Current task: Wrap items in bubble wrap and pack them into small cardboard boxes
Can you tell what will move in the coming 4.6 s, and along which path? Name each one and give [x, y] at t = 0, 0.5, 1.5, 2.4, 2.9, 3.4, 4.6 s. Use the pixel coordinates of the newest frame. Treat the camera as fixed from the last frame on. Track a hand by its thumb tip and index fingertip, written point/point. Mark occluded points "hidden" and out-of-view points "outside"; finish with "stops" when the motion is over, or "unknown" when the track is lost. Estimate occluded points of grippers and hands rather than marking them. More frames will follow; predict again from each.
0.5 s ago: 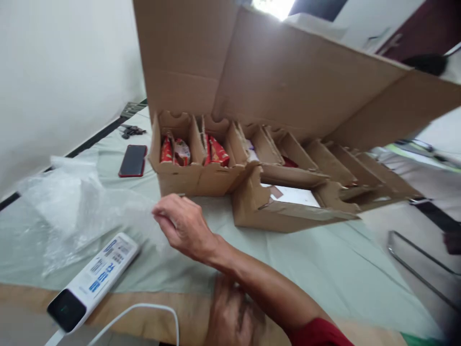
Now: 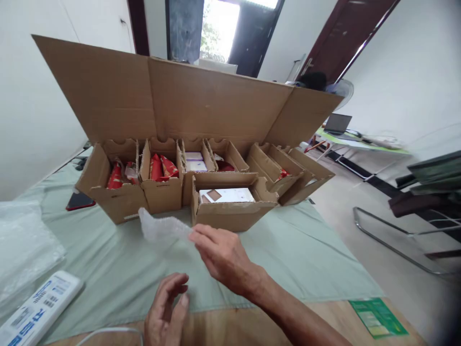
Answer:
clear bubble wrap sheet: [166, 229] [215, 297] [213, 304] [214, 292] [223, 287] [225, 287] [231, 299]
left hand: [183, 290]/[182, 277] [197, 284]/[194, 263] [208, 289]/[204, 294] [189, 320]/[183, 327] [214, 292]/[209, 267] [209, 292]/[204, 265] [189, 306]/[186, 283]
right hand: [200, 246]/[186, 244] [230, 258]/[228, 263] [199, 322]/[218, 313] [254, 263]/[247, 246] [229, 281]/[224, 254] [266, 280]/[264, 260] [287, 313]/[277, 289]

